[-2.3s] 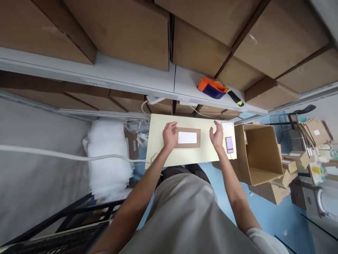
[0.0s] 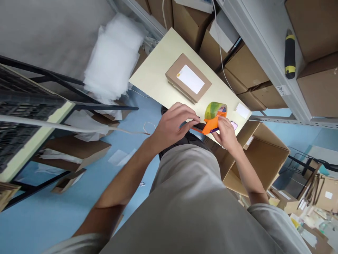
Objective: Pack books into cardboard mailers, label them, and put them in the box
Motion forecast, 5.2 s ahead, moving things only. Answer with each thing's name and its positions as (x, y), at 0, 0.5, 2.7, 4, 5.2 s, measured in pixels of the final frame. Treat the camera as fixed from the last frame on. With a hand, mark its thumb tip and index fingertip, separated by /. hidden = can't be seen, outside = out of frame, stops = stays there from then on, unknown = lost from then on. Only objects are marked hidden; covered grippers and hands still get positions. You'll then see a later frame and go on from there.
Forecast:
brown cardboard mailer: (189, 79) (189, 79) (191, 74) (191, 89) (188, 89)
orange and blue tape dispenser: (213, 120) (208, 123) (193, 112) (191, 108) (210, 106)
left hand: (199, 123)/(200, 122) (182, 109)/(182, 112) (189, 87)/(185, 84) (178, 87)/(178, 78) (193, 88)/(193, 78)
right hand: (208, 129)/(207, 123) (206, 129)/(210, 128) (190, 116)/(192, 116) (196, 114)/(192, 108) (213, 111)/(210, 107)

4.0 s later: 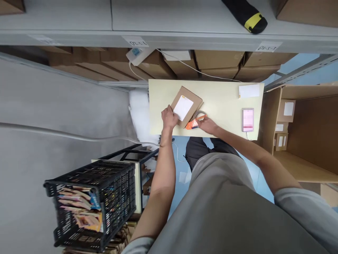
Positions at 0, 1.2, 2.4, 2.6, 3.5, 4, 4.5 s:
brown cardboard mailer: (185, 107) (181, 111) (183, 110) (183, 110) (164, 121) (172, 115) (182, 112)
orange and blue tape dispenser: (196, 121) (212, 107) (216, 107) (210, 109) outside (156, 1) (156, 1)
left hand: (175, 113)/(172, 105) (186, 105)/(182, 97) (201, 121)/(202, 116) (200, 120)/(202, 116) (159, 39)/(153, 4) (184, 106)/(183, 94) (195, 130)/(194, 118)
right hand: (203, 123)/(198, 120) (217, 111)/(212, 108) (215, 113)/(217, 107) (208, 112)/(209, 112) (165, 8)/outside (176, 50)/(184, 30) (201, 128)/(200, 124)

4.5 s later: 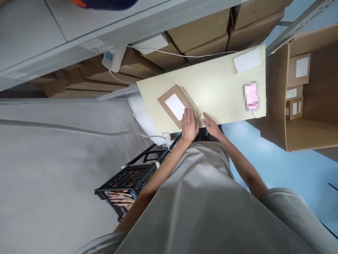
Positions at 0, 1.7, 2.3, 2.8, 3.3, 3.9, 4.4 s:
brown cardboard mailer: (178, 107) (192, 106) (194, 105) (191, 100) (193, 104) (191, 99) (191, 99)
left hand: (197, 121)/(193, 109) (182, 107)/(181, 107) unknown
right hand: (201, 118)/(200, 113) (211, 101)/(214, 96) (210, 99)/(215, 95) (211, 105)/(212, 101) (214, 114)/(214, 108) (240, 86)/(238, 86) (257, 64)/(257, 62)

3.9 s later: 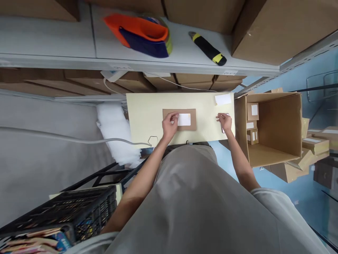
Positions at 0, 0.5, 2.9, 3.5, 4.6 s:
white shipping label: (223, 99) (223, 99) (222, 99) (225, 98) (234, 98)
left hand: (176, 116)/(178, 114) (211, 105)/(213, 105) unknown
right hand: (219, 115)/(217, 115) (229, 103)/(229, 102) (227, 102)/(226, 104) (229, 98)/(229, 99) (241, 94)/(238, 98)

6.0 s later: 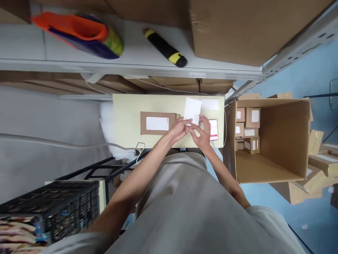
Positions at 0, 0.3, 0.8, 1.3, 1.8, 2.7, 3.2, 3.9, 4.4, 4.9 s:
white shipping label: (192, 111) (168, 122) (73, 134) (37, 139) (49, 142) (57, 142) (73, 153) (85, 136) (120, 132) (128, 125)
right hand: (190, 127)/(189, 123) (159, 137)/(158, 125) (47, 152)/(79, 119) (16, 154)/(53, 116) (49, 153)/(81, 134) (54, 148)/(74, 152) (68, 158)/(82, 161) (82, 136)/(100, 138) (111, 131)/(124, 134) (121, 127)/(132, 128)

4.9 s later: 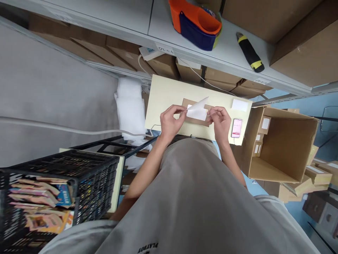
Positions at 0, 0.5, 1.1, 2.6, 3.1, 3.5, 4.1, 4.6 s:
white shipping label: (198, 108) (196, 120) (200, 119) (193, 123) (197, 112) stops
left hand: (186, 111)/(186, 112) (190, 119)/(189, 121) (191, 121)/(189, 122) (184, 120)/(182, 120) (190, 109)/(188, 110) (188, 110)/(187, 111) stops
right hand: (209, 109)/(210, 111) (211, 113)/(208, 114) (215, 120)/(212, 119) (204, 129)/(205, 131) (205, 115)/(207, 118) stops

